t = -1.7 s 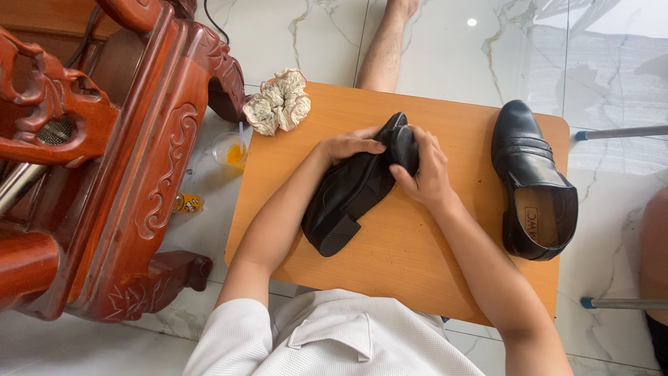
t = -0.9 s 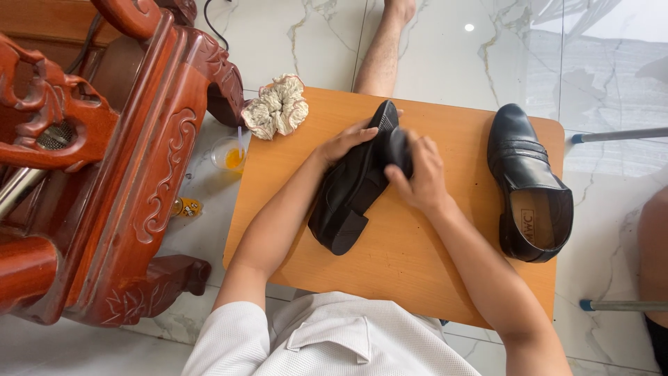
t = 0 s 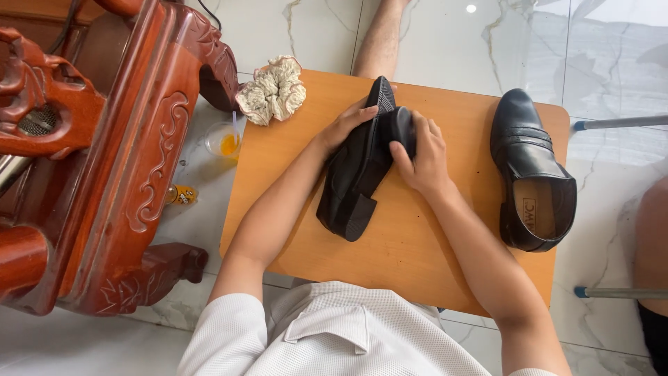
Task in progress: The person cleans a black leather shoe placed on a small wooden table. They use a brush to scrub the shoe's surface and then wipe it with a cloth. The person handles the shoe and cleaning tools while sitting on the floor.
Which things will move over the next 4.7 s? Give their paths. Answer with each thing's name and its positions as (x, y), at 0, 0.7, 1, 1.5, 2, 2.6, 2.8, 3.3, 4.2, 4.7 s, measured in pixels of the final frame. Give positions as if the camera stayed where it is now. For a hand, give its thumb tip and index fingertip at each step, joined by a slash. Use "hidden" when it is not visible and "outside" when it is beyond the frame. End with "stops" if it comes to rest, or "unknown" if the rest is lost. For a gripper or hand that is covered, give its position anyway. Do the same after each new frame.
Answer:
black leather shoe: (356, 164) (360, 149) (361, 153) (361, 154) (370, 170) (372, 165) (371, 163) (372, 163) (367, 163) (366, 169)
small black shoe brush: (400, 131) (393, 143) (400, 134) (389, 150) (405, 151) (414, 141) (409, 143) (406, 139) (406, 141) (421, 118)
left hand: (377, 106)/(390, 88) (366, 87)/(383, 70) (368, 94)/(378, 71) (383, 84)/(391, 76) (387, 122)/(397, 93) (386, 117)/(397, 90) (388, 112)/(401, 91) (384, 113)/(397, 83) (383, 114)/(399, 89) (386, 112)/(403, 110)
right hand: (385, 155)/(401, 117) (376, 163)/(394, 117) (392, 153)/(406, 104) (381, 169)/(388, 125) (396, 168)/(400, 124) (404, 152)/(405, 118) (394, 160)/(400, 119) (402, 154)/(403, 116) (406, 153)/(401, 118) (416, 126)/(424, 94)

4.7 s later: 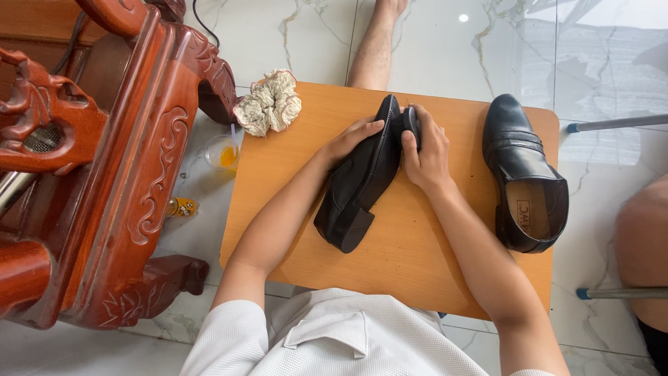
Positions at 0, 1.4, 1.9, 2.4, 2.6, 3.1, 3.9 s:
small black shoe brush: (410, 127) (413, 129) (412, 135) (404, 148) (415, 130) (409, 139) (423, 131)
left hand: (377, 123)/(394, 120) (398, 122)/(393, 106) (400, 121)/(396, 109) (398, 122)/(395, 109) (397, 125)/(403, 111) (389, 130)/(403, 119) (392, 128)/(401, 111)
right hand: (406, 135)/(412, 105) (409, 135)/(419, 112) (407, 148)/(417, 115) (396, 160)/(407, 121) (409, 138)/(424, 107) (402, 153)/(415, 112) (418, 140)/(423, 110)

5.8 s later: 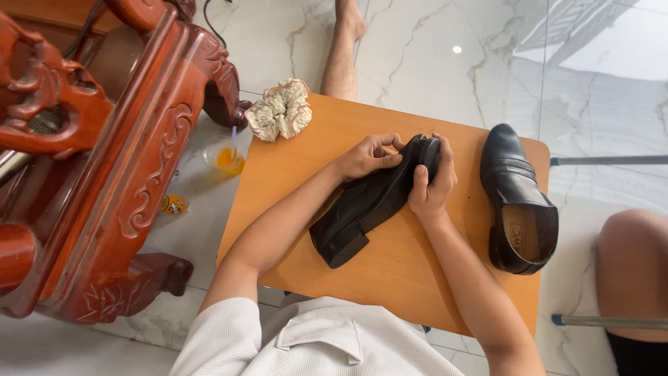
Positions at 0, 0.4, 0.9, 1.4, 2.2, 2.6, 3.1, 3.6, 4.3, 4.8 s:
black leather shoe: (367, 205) (366, 200) (365, 199) (363, 199) (357, 201) (356, 201) (357, 201) (359, 199) (363, 194) (362, 186)
small black shoe brush: (429, 159) (421, 147) (423, 142) (423, 146) (416, 153) (417, 149) (414, 153) (420, 145) (419, 147) (393, 180)
left hand: (399, 156)/(399, 154) (391, 143)/(396, 139) (396, 156)/(395, 142) (394, 159)/(393, 146) (389, 157)/(391, 148) (389, 155)/(390, 146) (386, 156)/(389, 147) (387, 158)/(391, 148) (385, 147)/(388, 135) (380, 137)/(379, 125)
right hand: (420, 166)/(436, 132) (413, 156)/(428, 123) (419, 149)/(429, 121) (416, 155)/(427, 123) (411, 164)/(415, 132) (412, 157)/(426, 127) (402, 158)/(420, 135) (413, 152)/(427, 132) (410, 155)/(425, 135) (379, 195)/(392, 156)

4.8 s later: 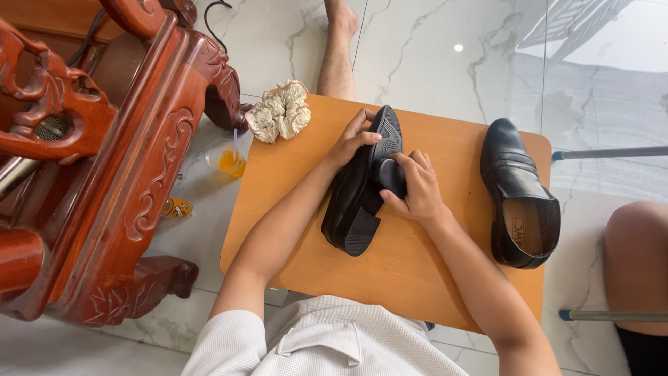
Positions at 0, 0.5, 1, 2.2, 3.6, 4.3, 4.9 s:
small black shoe brush: (390, 178) (410, 146) (390, 174) (411, 143) (402, 158) (417, 144) (412, 142)
left hand: (378, 136)/(377, 123) (381, 136)/(379, 125) (384, 135)/(381, 125) (385, 135)/(383, 128) (384, 131)/(385, 136) (379, 165)/(388, 146) (361, 137)/(379, 118)
right hand: (377, 193)/(389, 154) (404, 153)/(418, 133) (375, 189)/(390, 151) (404, 152)/(420, 128) (388, 172)/(405, 138) (407, 151)/(427, 127) (408, 152)/(417, 127)

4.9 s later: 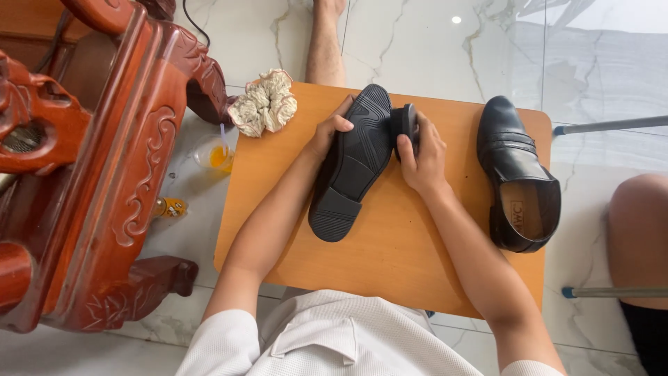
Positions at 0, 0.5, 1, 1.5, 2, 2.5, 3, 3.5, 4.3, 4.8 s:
black leather shoe: (352, 163) (354, 154) (347, 187) (345, 178) (345, 175) (346, 177) (349, 180) (351, 183) stops
small black shoe brush: (405, 128) (413, 129) (410, 134) (410, 124) (383, 144) (406, 124) (380, 147) (393, 143) (401, 137) (386, 159)
left hand: (351, 125)/(369, 104) (359, 116)/(387, 79) (380, 141)/(406, 109) (356, 131)/(394, 116) (360, 124)/(391, 105) (359, 125)/(392, 110) (362, 130)/(394, 109) (366, 130)/(395, 112) (370, 131)/(398, 102) (368, 130)/(396, 100)
right hand: (400, 140)/(410, 113) (401, 139)/(414, 107) (394, 148)/(418, 109) (394, 137)/(424, 99) (375, 161)/(395, 117) (391, 139)/(421, 98) (372, 163)/(391, 123) (377, 165)/(391, 122) (385, 158)/(412, 115) (370, 186)/(392, 129)

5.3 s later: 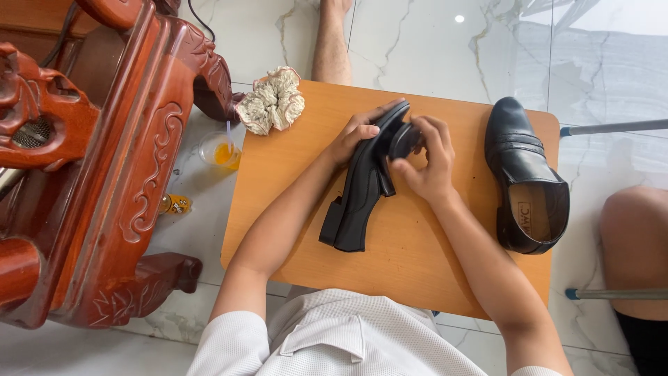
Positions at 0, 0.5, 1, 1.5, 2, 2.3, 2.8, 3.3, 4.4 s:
small black shoe brush: (403, 141) (405, 134) (390, 148) (400, 134) (393, 148) (395, 147) (389, 154) (402, 136) (384, 152)
right hand: (389, 162)/(412, 115) (391, 155)/(414, 102) (378, 171)/(402, 112) (387, 155)/(416, 115) (382, 169)/(408, 124) (382, 164)/(408, 123) (378, 178)/(401, 128) (393, 152)/(416, 116) (376, 174)/(397, 126)

